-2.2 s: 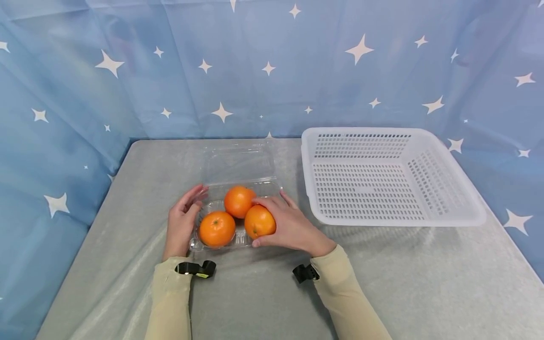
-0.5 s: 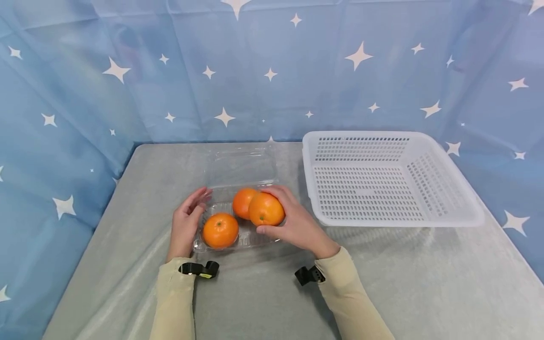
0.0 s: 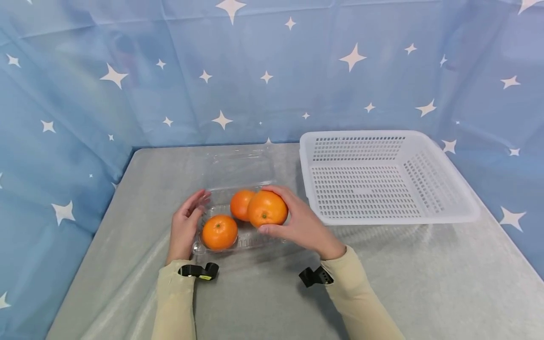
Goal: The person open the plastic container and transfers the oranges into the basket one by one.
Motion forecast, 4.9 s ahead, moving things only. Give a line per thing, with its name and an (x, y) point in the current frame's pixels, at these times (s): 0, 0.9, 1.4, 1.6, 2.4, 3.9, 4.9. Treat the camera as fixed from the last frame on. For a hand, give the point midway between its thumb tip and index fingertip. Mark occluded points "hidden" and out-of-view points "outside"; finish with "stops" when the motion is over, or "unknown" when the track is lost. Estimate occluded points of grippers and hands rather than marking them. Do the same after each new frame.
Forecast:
orange: (267, 211) (275, 206) (285, 204) (293, 200) (319, 191) (343, 165) (348, 159)
right hand: (267, 209) (277, 201) (287, 201) (295, 197) (321, 184) (345, 159) (348, 158)

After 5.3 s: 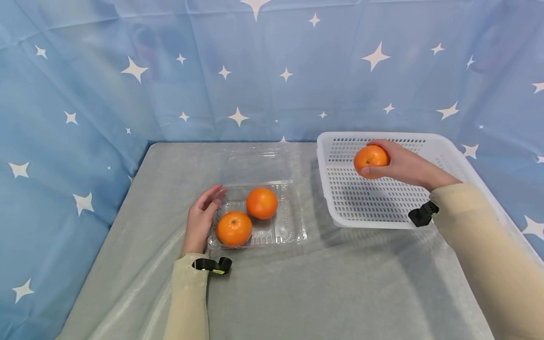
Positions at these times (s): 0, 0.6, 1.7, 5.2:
orange: (371, 161) (375, 160) (381, 165) (398, 168)
right hand: (370, 161) (376, 155) (384, 159) (407, 156)

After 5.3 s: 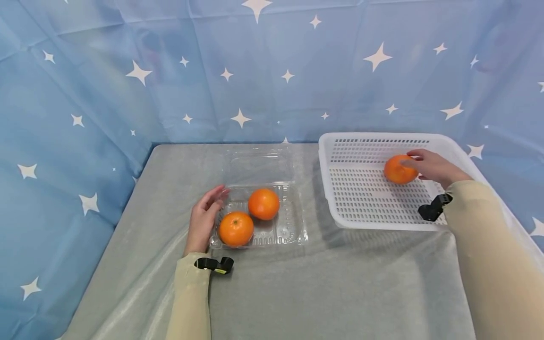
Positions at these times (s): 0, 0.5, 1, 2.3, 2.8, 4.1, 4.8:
right hand: (411, 157) (411, 159) (405, 150) (347, 168) (307, 188) (278, 193) (268, 200)

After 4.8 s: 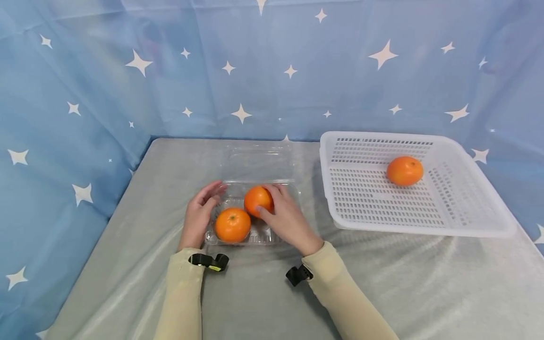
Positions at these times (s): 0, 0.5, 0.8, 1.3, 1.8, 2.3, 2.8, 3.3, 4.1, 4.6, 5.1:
right hand: (266, 197) (264, 199) (264, 201) (265, 205) (262, 205) (263, 205) (265, 206) (264, 209) (266, 207) (267, 202) (267, 200)

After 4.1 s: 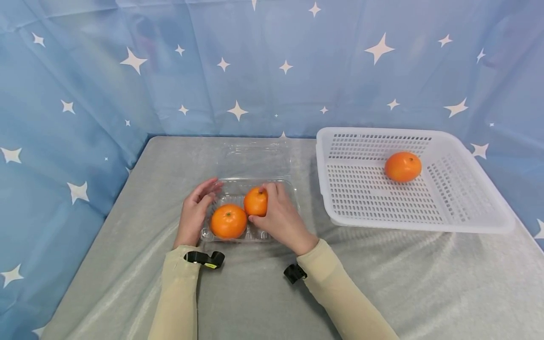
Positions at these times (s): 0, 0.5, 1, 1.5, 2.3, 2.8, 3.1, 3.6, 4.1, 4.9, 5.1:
orange: (258, 202) (260, 197) (259, 196) (260, 194) (268, 185) (278, 178) (288, 173) (299, 167) (311, 162) (325, 158) (331, 158)
right hand: (262, 205) (262, 200) (263, 197) (264, 196) (272, 186) (284, 179) (293, 175) (305, 168) (317, 162) (330, 154) (333, 153)

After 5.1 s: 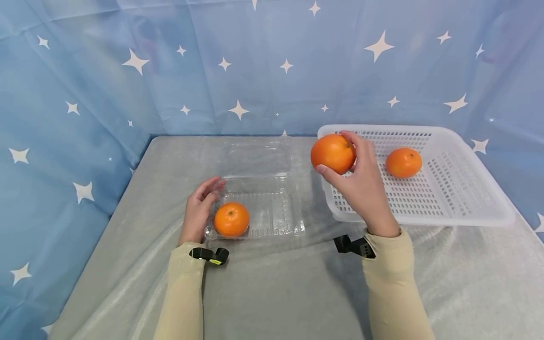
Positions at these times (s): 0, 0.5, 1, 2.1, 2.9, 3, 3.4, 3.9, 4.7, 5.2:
orange: (333, 155) (344, 156) (346, 154) (351, 152) (360, 153) (362, 154) (367, 164) (372, 173) (376, 179) (377, 180)
right hand: (336, 150) (347, 151) (347, 149) (352, 153) (361, 154) (362, 155) (367, 167) (372, 174) (375, 182) (375, 181)

